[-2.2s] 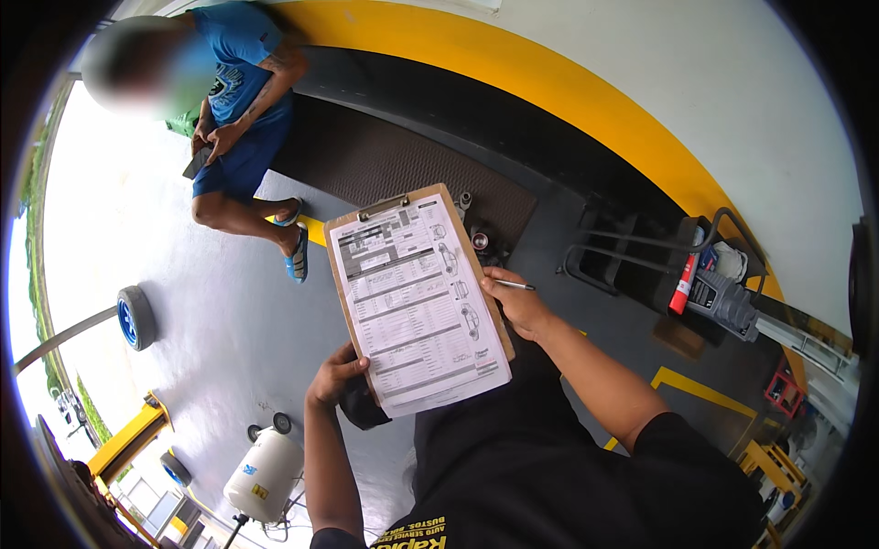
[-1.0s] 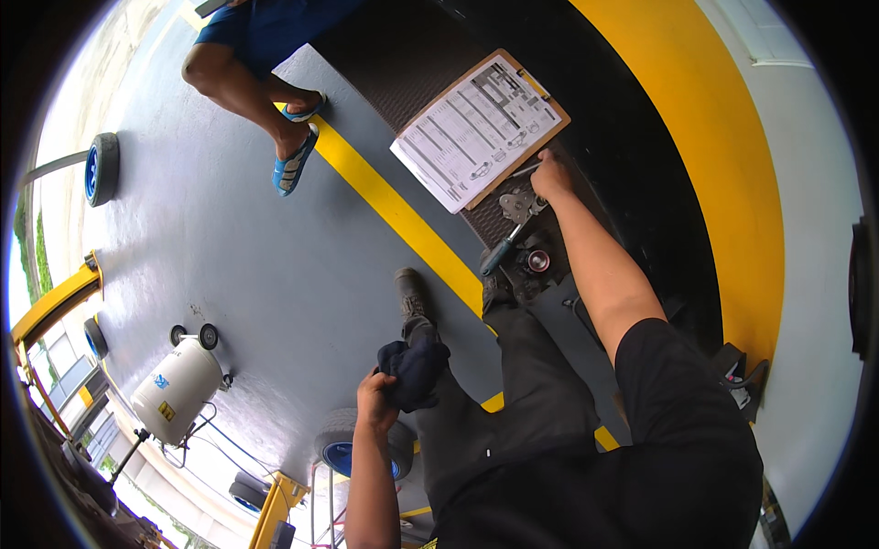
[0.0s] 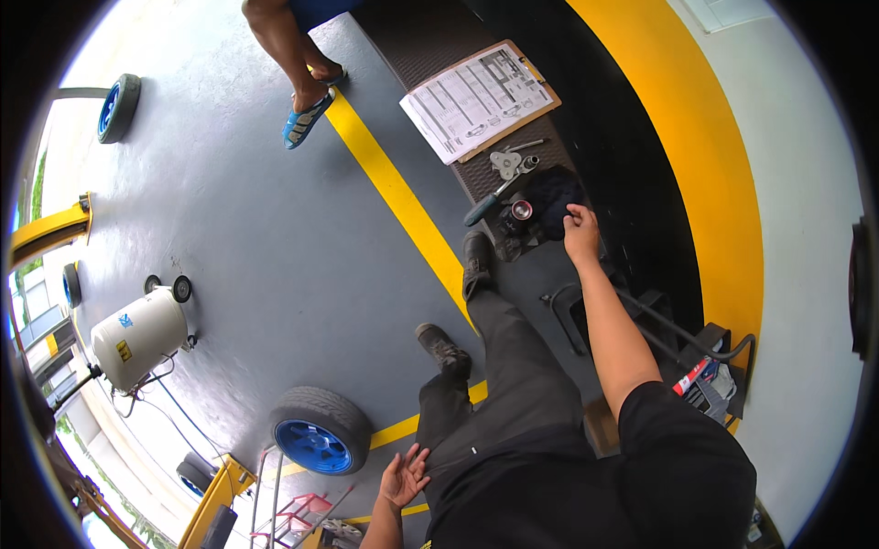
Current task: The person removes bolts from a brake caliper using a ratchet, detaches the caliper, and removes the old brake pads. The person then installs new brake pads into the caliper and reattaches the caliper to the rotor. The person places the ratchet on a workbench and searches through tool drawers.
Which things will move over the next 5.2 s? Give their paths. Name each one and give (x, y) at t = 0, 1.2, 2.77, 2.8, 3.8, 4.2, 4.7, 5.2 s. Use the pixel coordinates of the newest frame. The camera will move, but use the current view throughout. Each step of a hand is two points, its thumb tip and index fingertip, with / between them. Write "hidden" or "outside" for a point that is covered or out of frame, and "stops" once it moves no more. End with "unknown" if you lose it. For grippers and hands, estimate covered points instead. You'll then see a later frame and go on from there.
left hand: (401, 450)/(420, 446) outside/(458, 541) unknown
right hand: (562, 216)/(566, 204) (503, 195)/(500, 196) unknown

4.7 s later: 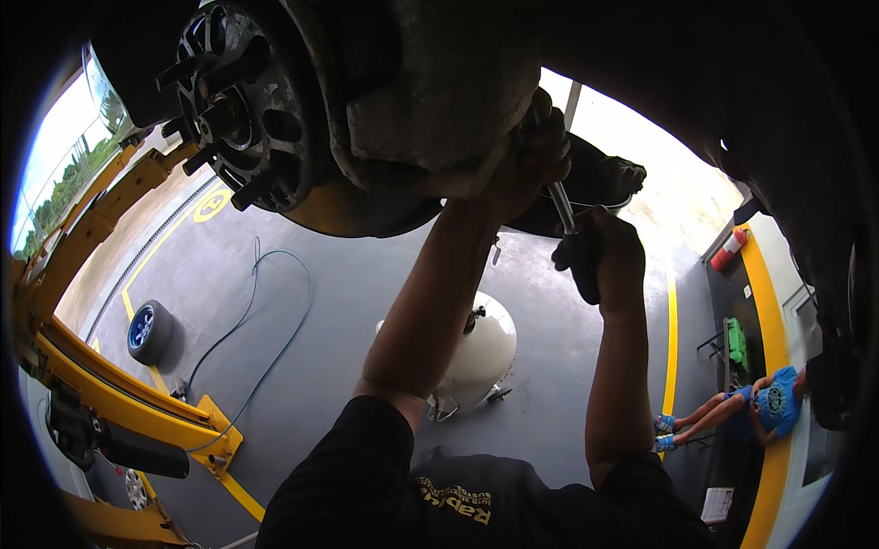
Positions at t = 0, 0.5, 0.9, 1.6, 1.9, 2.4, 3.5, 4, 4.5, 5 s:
ratchet with socket and dark handle: (566, 213) (583, 189) (589, 209) (593, 198) (577, 199) (540, 184) (630, 243) (636, 243) stops
left hand: (502, 84)/(535, 112) (490, 70)/(524, 103) (483, 70)/(539, 110) (491, 68)/(537, 97) (500, 72)/(548, 100) (518, 108)/(535, 96) (512, 106)/(545, 132) (495, 106)/(550, 122) (511, 94)/(548, 124) (497, 89)/(541, 107)
right hand: (629, 199)/(620, 196) (617, 182)/(598, 212) (681, 198)/(656, 194) (616, 189)/(594, 241) (599, 204)/(563, 244) (550, 197)/(529, 207) (634, 265)/(648, 247) (633, 272)/(644, 251) (631, 274)/(640, 253) (636, 281)/(644, 259)

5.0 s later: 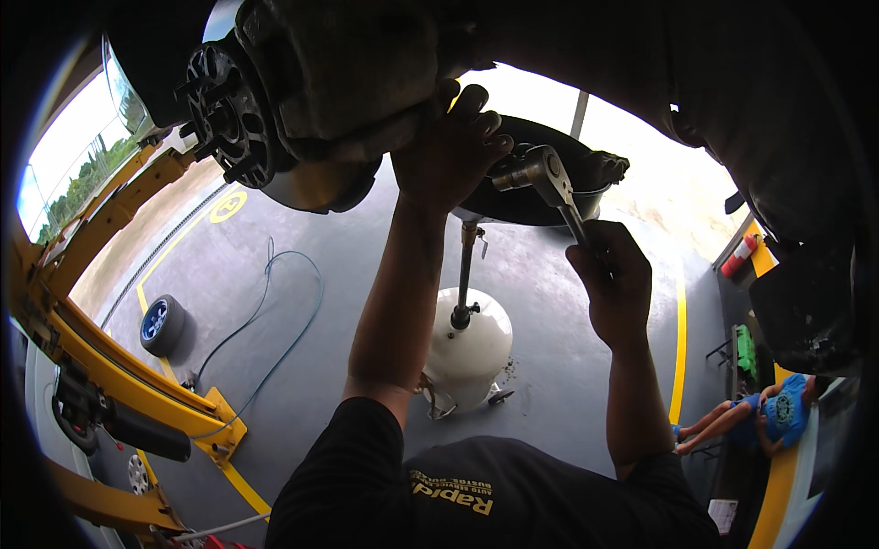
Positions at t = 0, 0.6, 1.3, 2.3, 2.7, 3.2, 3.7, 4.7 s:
ratchet with socket and dark handle: (573, 220) (573, 230) (572, 229) (566, 228) (564, 227) (575, 239) (415, 348) (209, 207)
left hand: (418, 93)/(452, 101) (402, 99)/(440, 108) (449, 105)/(477, 126) (399, 108)/(431, 100) (399, 103)/(422, 112) (459, 129)/(468, 155) (412, 259)/(409, 273) (299, 153)/(260, 56)
right hand: (571, 252)/(581, 232) (567, 262)/(579, 241) (567, 263)/(579, 240) (558, 262)/(566, 241) (555, 261)/(561, 240) (562, 268)/(565, 251) (478, 263)/(463, 243) (438, 50)/(405, 77)

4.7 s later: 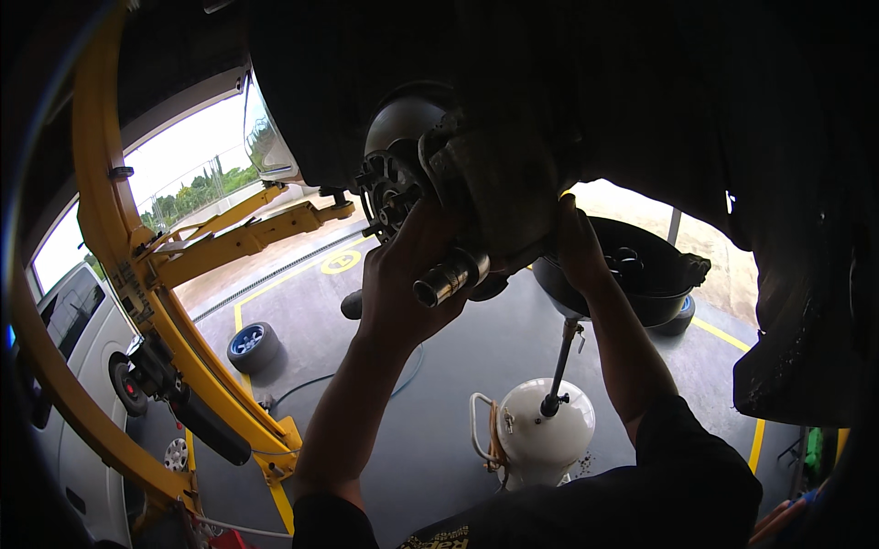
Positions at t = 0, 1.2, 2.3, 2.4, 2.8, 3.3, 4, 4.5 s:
ratchet with socket and dark handle: (419, 285) hidden (391, 178) (560, 103) (571, 112) (589, 132) (350, 134) (328, 185)
metal brake caliper: (505, 185) (532, 72) (539, 80) (561, 114) (572, 131) (560, 133) (453, 51) hidden
left hand: (475, 266)/(461, 207) (593, 58)/(523, 33) (603, 86)/(554, 14) (617, 155)/(579, 76) (588, 114)/(550, 71) (572, 112)/(567, 81) (468, 30)/(434, 8) (368, 99)/(387, 65)
right hand: (554, 195)/(531, 206) (565, 17)/(583, 24) (591, 24)/(577, 20) (596, 39)/(579, 31) (600, 20)/(570, 20) (611, 40)/(583, 31) (554, 23)/(552, 17) (578, 121)/(577, 93)

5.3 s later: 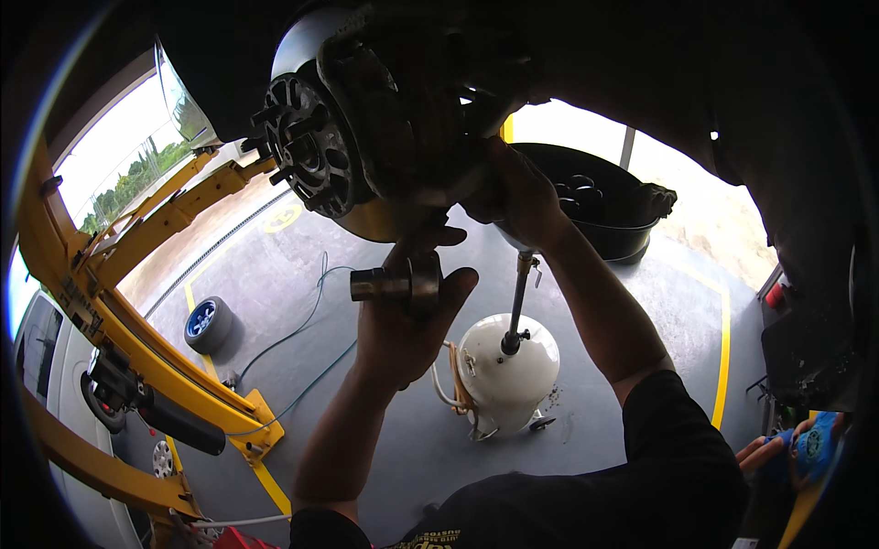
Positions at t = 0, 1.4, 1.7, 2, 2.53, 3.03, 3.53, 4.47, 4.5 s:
ratchet with socket and dark handle: (412, 295) (394, 332) (395, 343) (392, 354) (381, 383) (386, 422) (400, 428) (352, 447) (354, 447)
caliper slide pin: hidden hidden hidden hidden (526, 272) (448, 402) (515, 148) hidden hidden
left hand: (468, 281)/(447, 234) (444, 307)/(437, 285) (439, 312)/(431, 293) (426, 320)/(423, 303) (416, 353)/(413, 335) (432, 418)/(427, 409) (436, 405)/(428, 406) (379, 400)/(374, 393) (379, 396)/(375, 390)
right hand: (497, 143)/(455, 157) (549, 148)/(538, 156) (539, 164)/(540, 148) (557, 169)/(552, 154) (543, 268)/(544, 259) (465, 406)/(462, 386) (539, 155)/(533, 137) (518, 155)/(510, 132) (520, 153)/(512, 129)

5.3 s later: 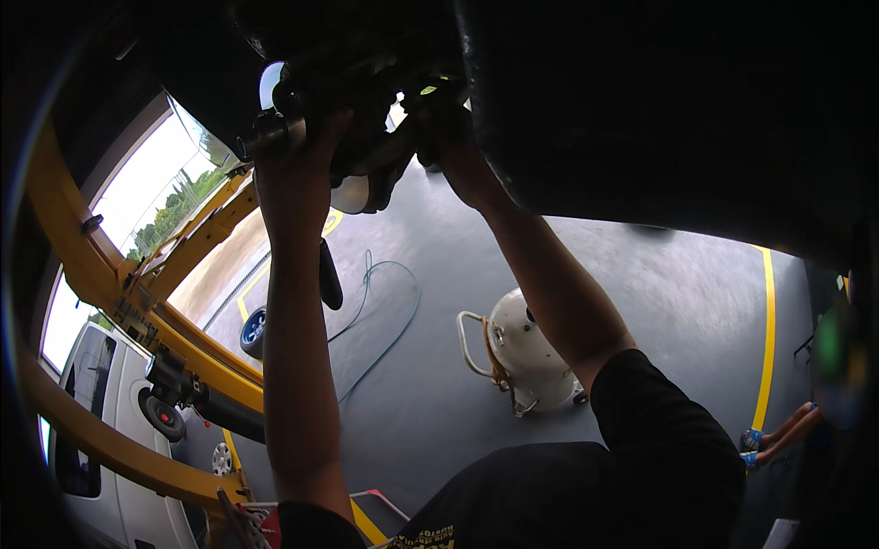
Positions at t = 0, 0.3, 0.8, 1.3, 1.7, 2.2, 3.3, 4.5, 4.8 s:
ratchet with socket and dark handle: (305, 199) (295, 142) (298, 132) (294, 134) (304, 126) (301, 128) (298, 125) (291, 265) (307, 397)
dark brake pad: hidden hidden hidden hidden hidden hidden hidden (297, 171) (322, 351)
left hand: (326, 130)/(315, 127) (342, 127)/(329, 107) (347, 121)/(317, 112) (347, 125)/(315, 109) (323, 140)/(341, 107) (318, 145)/(340, 115) (323, 145)/(333, 119) (287, 182)/(289, 167) (304, 345)/(305, 353)
right hand: (427, 118)/(416, 112) (407, 115)/(402, 105) (403, 134)/(393, 116) (410, 126)/(399, 119) (400, 133)/(384, 112) (402, 150)/(386, 121) (393, 144)/(384, 125) (421, 83)/(418, 70) (492, 247)/(488, 257)

